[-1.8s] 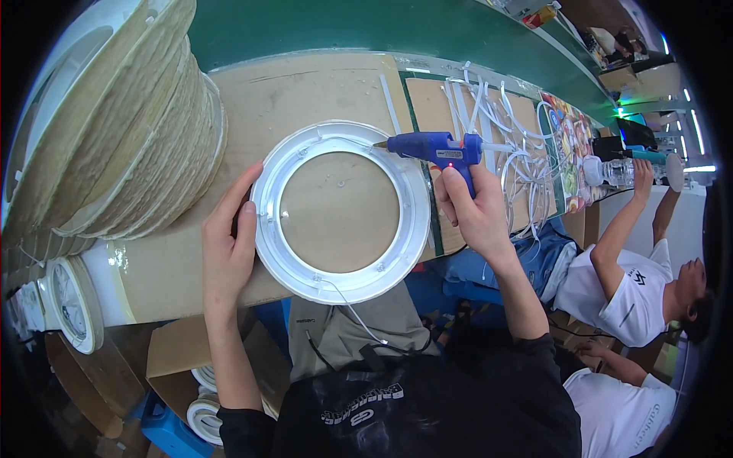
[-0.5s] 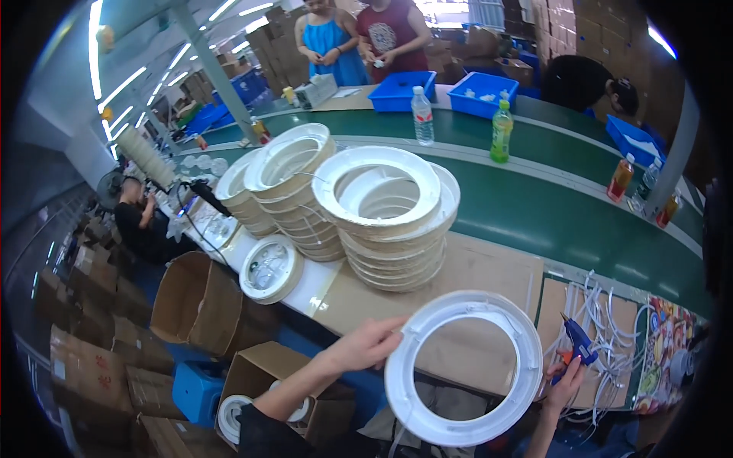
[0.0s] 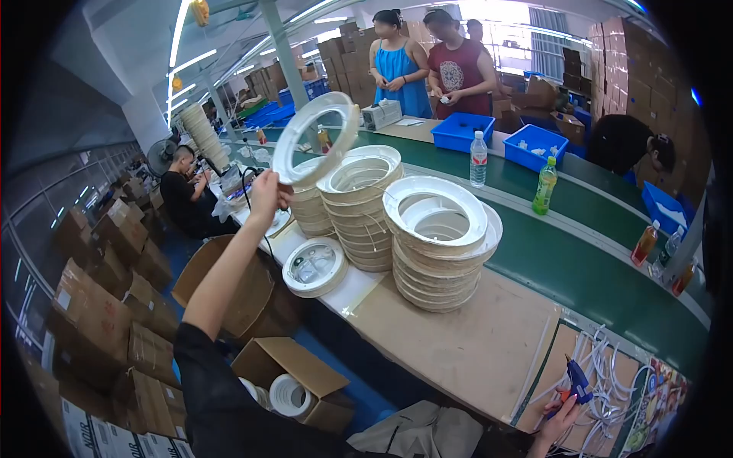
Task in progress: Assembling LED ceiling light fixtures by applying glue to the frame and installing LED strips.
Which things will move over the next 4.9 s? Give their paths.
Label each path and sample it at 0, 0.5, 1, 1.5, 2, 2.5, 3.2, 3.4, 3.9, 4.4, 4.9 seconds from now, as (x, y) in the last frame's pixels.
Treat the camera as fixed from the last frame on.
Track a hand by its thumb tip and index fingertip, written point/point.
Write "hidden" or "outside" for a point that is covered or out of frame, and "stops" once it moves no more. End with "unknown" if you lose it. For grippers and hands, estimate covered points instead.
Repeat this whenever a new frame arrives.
white ring light frame: (316, 140) (298, 148) (366, 163) (352, 161) stops
white ring light frame: (434, 212) (434, 212) (434, 212) (434, 212) (434, 212) (434, 212) (454, 214) (498, 245) (495, 372) (493, 366) (481, 382)
blue hot glue gun: (577, 382) (580, 382) (573, 384) (574, 383) (574, 381) (573, 383) (570, 384) (563, 387) (570, 379) (573, 382) (576, 382)
left hand: (277, 172)/(286, 173) (276, 167)/(285, 173) (318, 167)/(326, 175) (311, 170)/(315, 177) (317, 175)/(323, 178) (316, 173)/(317, 175) (421, 255)/(429, 247) (433, 293)/(446, 291) (441, 357)/(451, 354) (451, 353)/(461, 327) (457, 341)/(466, 330)

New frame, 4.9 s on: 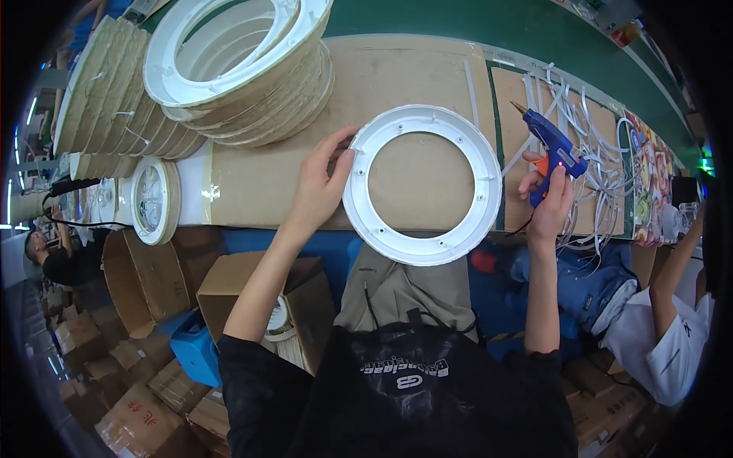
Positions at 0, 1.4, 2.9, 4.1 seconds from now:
white ring light frame: (421, 184) (398, 191) (380, 166) (391, 159)
blue hot glue gun: (553, 147) (552, 148) (490, 117) (490, 117)
left hand: (351, 154)/(356, 131) (381, 121)/(393, 108) (342, 118)/(353, 100) (350, 117)/(361, 100)
right hand: (564, 165)/(538, 152) (556, 167)/(538, 155) (609, 176)/(612, 172) (672, 150)/(666, 147)

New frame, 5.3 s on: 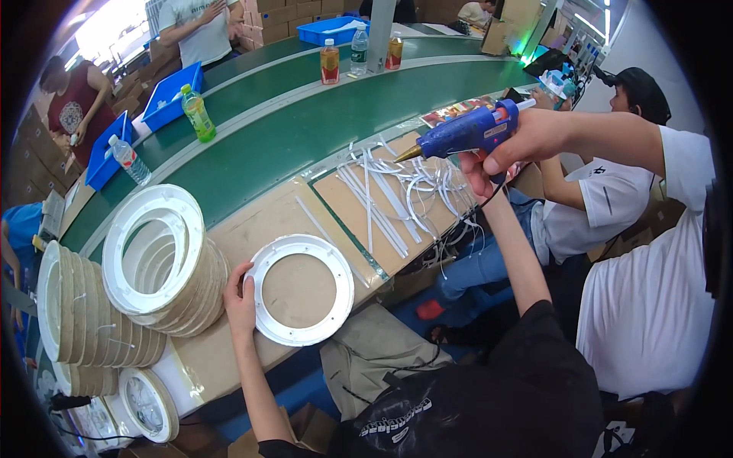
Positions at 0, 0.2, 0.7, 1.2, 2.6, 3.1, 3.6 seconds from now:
white LED strip with wire: hidden hidden hidden hidden (416, 109) (439, 64) hidden
right hand: (420, 176)/(400, 176) (477, 166)/(455, 173) (410, 353)/(417, 363) (310, 425)/(317, 423) (434, 105)/(434, 104) (444, 68)/(447, 70) (438, 24)/(438, 22)

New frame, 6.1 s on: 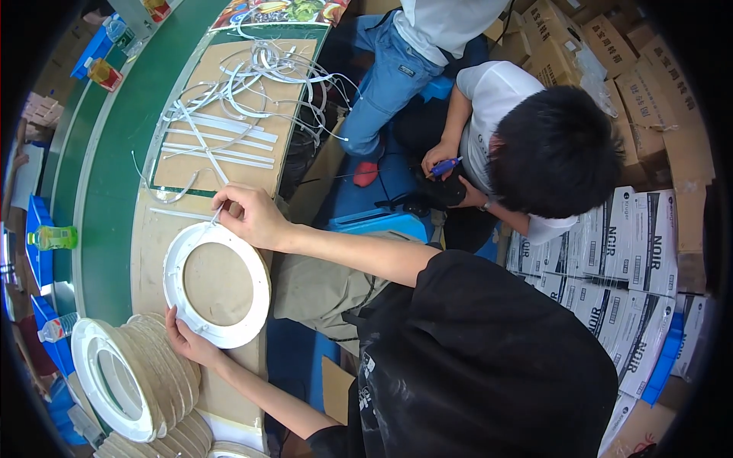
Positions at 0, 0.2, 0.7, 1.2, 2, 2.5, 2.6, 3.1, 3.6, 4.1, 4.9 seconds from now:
white LED strip with wire: (216, 213) (217, 213) (219, 223) (245, 233) (225, 227) (219, 230) (221, 229) (226, 227) stops
left hand: (177, 321)/(174, 307) (176, 321)/(173, 307) (250, 392)/(258, 380) (324, 349)/(325, 345) (318, 343)/(316, 337) (259, 370)/(261, 359) (235, 374)/(235, 362) (202, 368)/(201, 358) (203, 360)/(202, 351) stops
right hand: (221, 215)/(218, 207) (220, 215)/(219, 207) (225, 217)/(221, 210) (242, 226)/(239, 219) (227, 229)/(218, 224) stops

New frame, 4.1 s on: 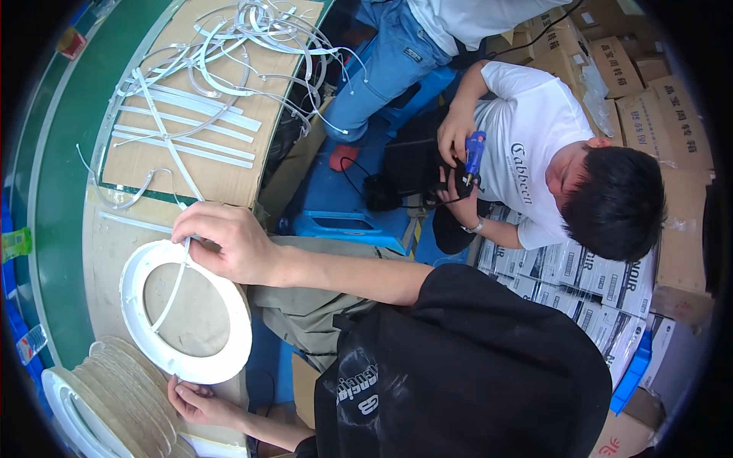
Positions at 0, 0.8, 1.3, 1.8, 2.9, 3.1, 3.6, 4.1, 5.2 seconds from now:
white LED strip with wire: (187, 245) (190, 242) (26, 153) hidden outside outside (199, 424) (182, 320) (191, 306)
left hand: (175, 386)/(173, 376) (175, 384)/(173, 373) (183, 373)/(180, 362) (202, 400)/(194, 393) outside outside (173, 418)/(172, 409) (163, 362)/(138, 343) (160, 333)/(142, 320)
right hand: (192, 243)/(180, 239) (195, 241)/(181, 237) (38, 243)/(27, 214) unknown

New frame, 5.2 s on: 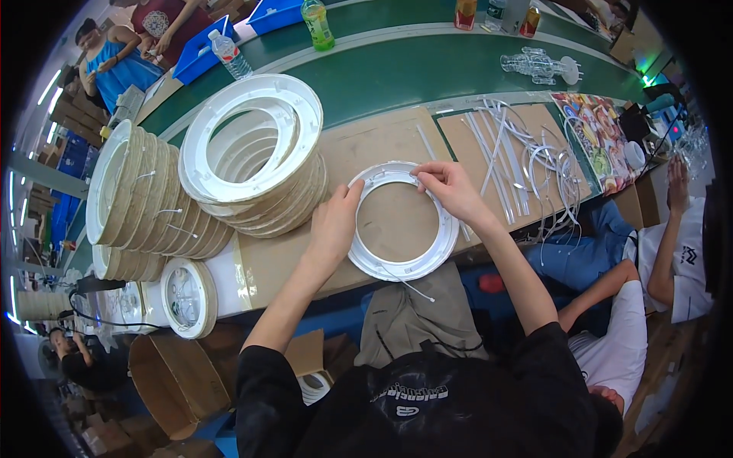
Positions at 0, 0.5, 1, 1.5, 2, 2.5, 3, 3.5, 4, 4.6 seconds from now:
left hand: (355, 203)/(358, 184) (353, 211)/(357, 193) (354, 214)/(361, 191) (358, 213)/(364, 192) (359, 214)/(365, 193) (361, 214)/(366, 192) (363, 215)/(365, 192) (364, 213)/(365, 192) (362, 216)/(364, 193) (360, 222)/(363, 200)
right hand: (421, 175)/(411, 174) (425, 184)/(416, 177) (427, 178)/(424, 176) (429, 185)/(428, 179) (434, 193)/(433, 186) (432, 191)/(430, 185) (434, 190)/(432, 181) (432, 189)/(431, 181) (433, 191)/(433, 181) (435, 229)/(433, 202)

